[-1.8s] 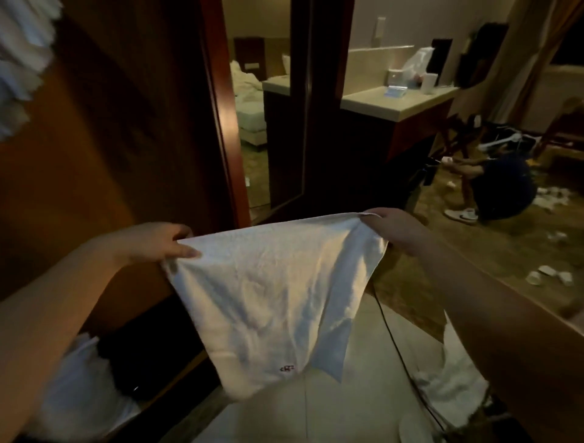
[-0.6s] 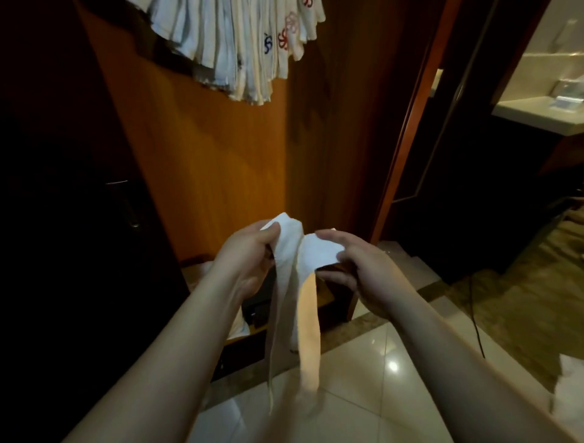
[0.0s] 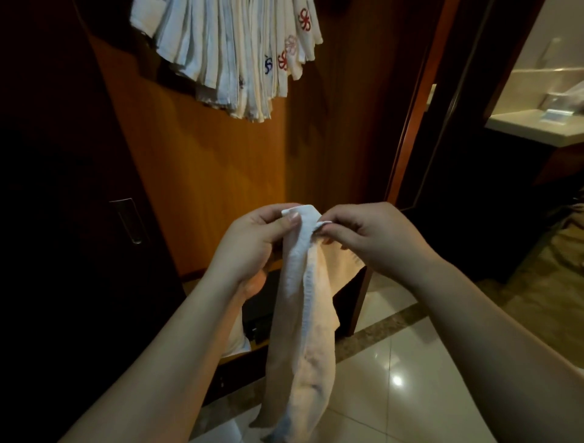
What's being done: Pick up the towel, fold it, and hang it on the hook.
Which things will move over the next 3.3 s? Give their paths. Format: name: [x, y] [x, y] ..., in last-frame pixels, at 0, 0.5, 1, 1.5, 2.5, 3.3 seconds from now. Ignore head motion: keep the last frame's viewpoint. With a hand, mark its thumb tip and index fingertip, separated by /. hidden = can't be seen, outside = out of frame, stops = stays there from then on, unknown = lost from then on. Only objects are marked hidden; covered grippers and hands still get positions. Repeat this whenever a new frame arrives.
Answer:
white towel with small reddish embroidery: [303, 320] [307, 306] [305, 302] [277, 299] [324, 288] [333, 309]
left hand: [296, 215]/[308, 209] [297, 212]/[317, 191] [313, 213]/[325, 200] [272, 201]/[288, 194] [258, 198]/[269, 193] [282, 213]/[305, 217]
right hand: [316, 224]/[307, 226] [302, 201]/[306, 210] [302, 210]/[310, 222] [338, 274]/[334, 272] [393, 203]/[391, 204] [406, 213]/[369, 219]

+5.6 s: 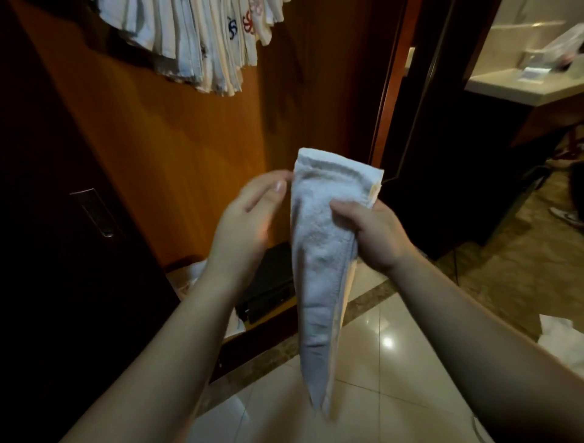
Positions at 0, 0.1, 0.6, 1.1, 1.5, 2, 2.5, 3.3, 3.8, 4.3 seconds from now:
white towel with small reddish embroidery: [324, 260] [327, 259] [340, 242] [306, 212] [304, 209] [311, 216] [330, 181] outside outside outside
left hand: [290, 184]/[305, 169] [292, 179]/[275, 157] [331, 211]/[337, 198] [312, 97]/[304, 115] [290, 56]/[273, 67] [290, 70]/[293, 85] [268, 86]/[312, 136] [219, 46]/[246, 55] [229, 25]/[282, 59] outside
right hand: [327, 203]/[317, 198] [335, 186]/[319, 181] [360, 111]/[328, 114] [340, 191]/[299, 199] [316, 216]/[293, 214] [347, 172]/[301, 182] [368, 35]/[326, 67] outside outside outside

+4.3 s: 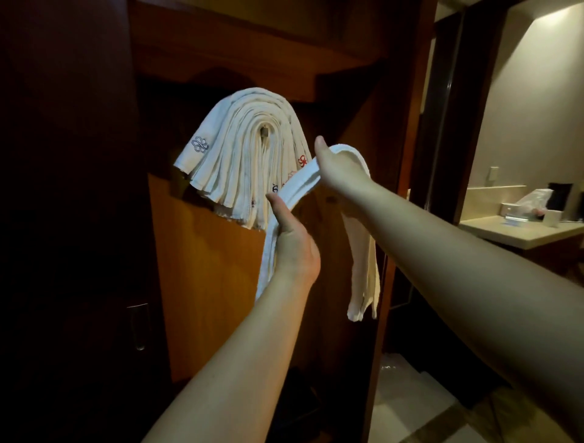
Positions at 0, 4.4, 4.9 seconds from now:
white towel with small reddish embroidery: [306, 178] [268, 89] [268, 89]
left hand: [273, 188]/[295, 185] [248, 178]/[246, 179] [336, 258]/[336, 253]
right hand: [317, 136]/[311, 172] [312, 169]/[315, 179] [373, 276]/[377, 270]

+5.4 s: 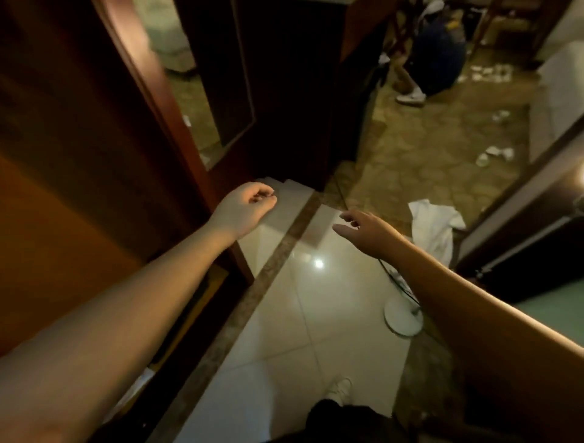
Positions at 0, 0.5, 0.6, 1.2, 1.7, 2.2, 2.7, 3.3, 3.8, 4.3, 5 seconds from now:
white towel with purple flower: [431, 230] [431, 230] [431, 230] [431, 230] [431, 230] [421, 245] [420, 235] [413, 204] [382, 170] [329, 174] [250, 214]
left hand: [275, 196]/[275, 191] [365, 212]/[362, 212] [367, 214]/[366, 214] [391, 211]/[388, 214] [403, 252]/[401, 255] [405, 273]/[404, 276] [402, 247]/[405, 247] [385, 179]/[384, 183] [358, 110]/[364, 107] [306, 117]/[310, 114] [82, 127]/[98, 129]
right hand: [333, 227]/[339, 217] [394, 247]/[400, 250] [397, 248]/[402, 255] [416, 243]/[414, 251] [414, 269]/[410, 272] [424, 276]/[409, 276] [418, 252]/[416, 255] [447, 192]/[445, 198] [453, 136]/[449, 142] [421, 135]/[417, 134] [344, 107]/[339, 122]

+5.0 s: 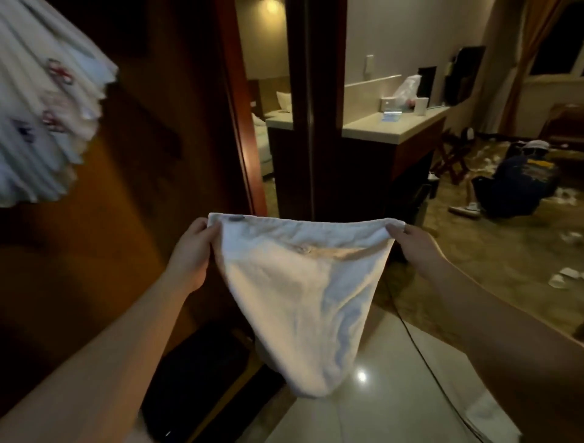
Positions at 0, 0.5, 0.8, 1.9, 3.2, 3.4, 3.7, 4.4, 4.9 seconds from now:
white towel with purple flower: [303, 297] [156, 433] outside outside outside outside outside outside outside
left hand: [219, 222]/[226, 224] outside outside unknown
right hand: [389, 223]/[385, 232] [263, 280]/[257, 289] [174, 306]/[183, 315] outside outside unknown

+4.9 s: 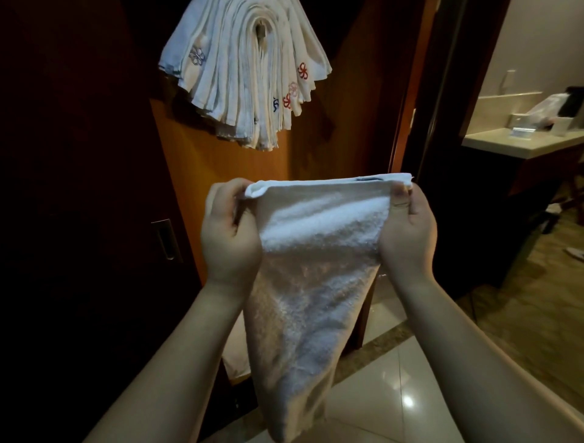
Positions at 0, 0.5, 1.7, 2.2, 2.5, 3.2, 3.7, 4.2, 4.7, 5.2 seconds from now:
white towel with purple flower: [308, 297] [325, 301] [303, 319] [311, 308] [307, 327] [312, 354] [309, 346] [311, 341] [324, 326] [338, 301]
left hand: [248, 196]/[258, 185] [244, 191]/[262, 197] [271, 211]/[279, 216] [268, 211]/[278, 215] [277, 247]/[279, 257] [307, 271]/[315, 257] [298, 262]/[318, 259] [310, 266]/[322, 247] [305, 234]/[295, 230] [333, 236]/[336, 233]
right hand: [403, 176]/[378, 186] [405, 171]/[375, 179] [355, 220]/[337, 218] [350, 215]/[334, 215] [338, 257]/[327, 257] [323, 257]/[298, 266] [303, 293]/[293, 283] [308, 281]/[302, 279] [324, 220]/[313, 226] [373, 190]/[337, 197]

